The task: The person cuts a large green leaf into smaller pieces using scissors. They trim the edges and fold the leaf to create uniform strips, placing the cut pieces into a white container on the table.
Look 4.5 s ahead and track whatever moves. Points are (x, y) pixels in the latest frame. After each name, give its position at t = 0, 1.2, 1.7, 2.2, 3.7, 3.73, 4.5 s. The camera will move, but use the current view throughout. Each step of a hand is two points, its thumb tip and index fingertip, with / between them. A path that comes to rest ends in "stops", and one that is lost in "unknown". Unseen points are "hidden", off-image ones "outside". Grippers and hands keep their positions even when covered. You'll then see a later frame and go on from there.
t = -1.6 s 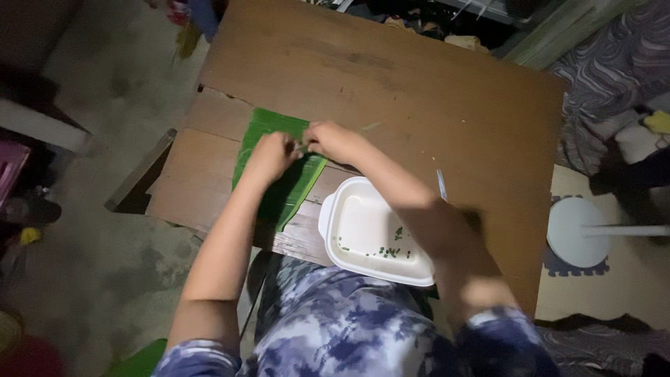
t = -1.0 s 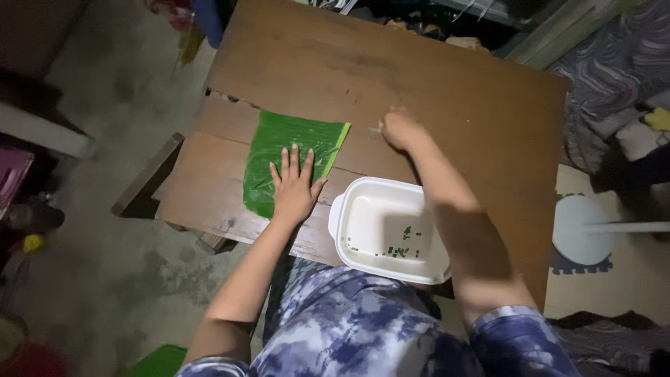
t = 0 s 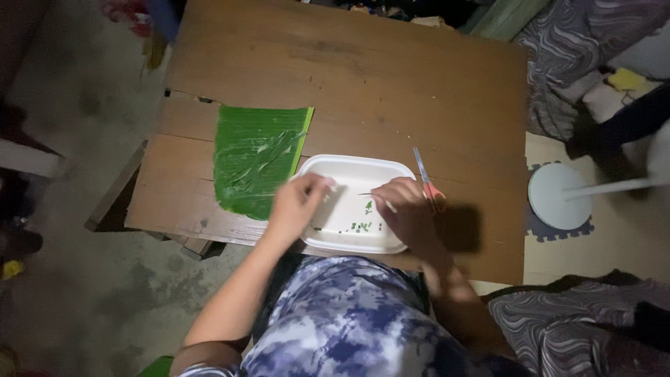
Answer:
orange-handled scissors: (427, 182) (429, 181) (428, 184) (444, 185) (380, 203) (380, 204) (372, 208)
narrow green leaf strip: (370, 194) (361, 198) (355, 185) (354, 184) (349, 176) (349, 177) (351, 187)
left hand: (323, 187)/(325, 186) (342, 205)/(346, 201) (336, 195)/(339, 194) (336, 194)/(337, 192) (333, 185)/(334, 186) (332, 185)/(334, 186) (334, 191)/(336, 192)
right hand: (376, 201)/(377, 195) (437, 191)/(437, 189) (439, 201)/(437, 195) (441, 197)/(446, 192) (380, 218)/(373, 208) (379, 220)/(373, 211) (370, 231)/(365, 223)

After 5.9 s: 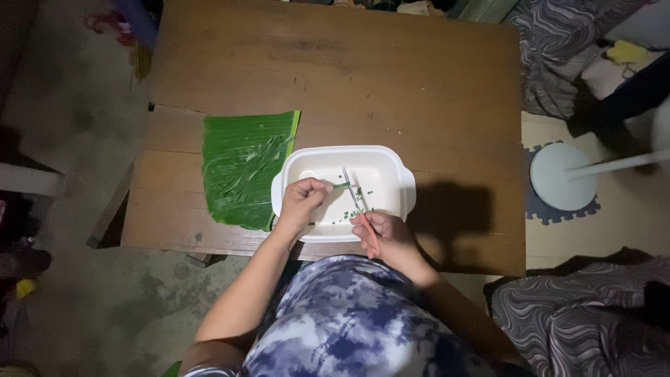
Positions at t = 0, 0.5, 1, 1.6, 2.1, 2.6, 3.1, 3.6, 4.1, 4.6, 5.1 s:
narrow green leaf strip: (339, 185) (343, 188) (343, 188) (342, 188) (342, 187) (343, 188) (342, 188) (341, 189) (342, 190) (349, 198) (348, 197)
left hand: (328, 191)/(329, 192) (331, 193)/(331, 194) (331, 192)/(331, 194) (332, 192)/(332, 194) (333, 193)/(334, 193) (334, 193)/(334, 194) (334, 194)/(335, 194) (334, 194)/(335, 195) (335, 195)/(337, 194) (339, 202)/(341, 203) (350, 222)/(348, 224)

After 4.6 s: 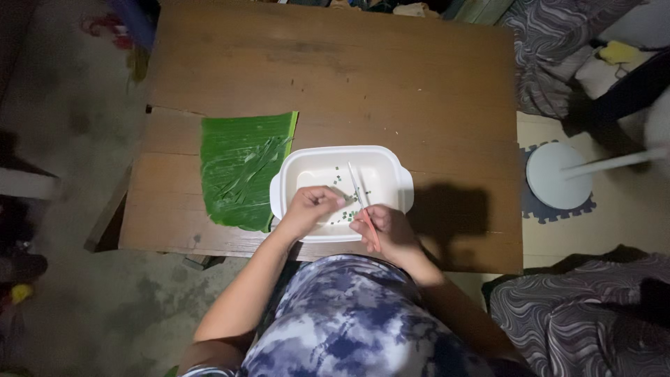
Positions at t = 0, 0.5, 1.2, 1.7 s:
left hand: (338, 204)/(340, 204) (349, 223)/(347, 226) (333, 202)/(339, 199) (340, 196)/(343, 195)

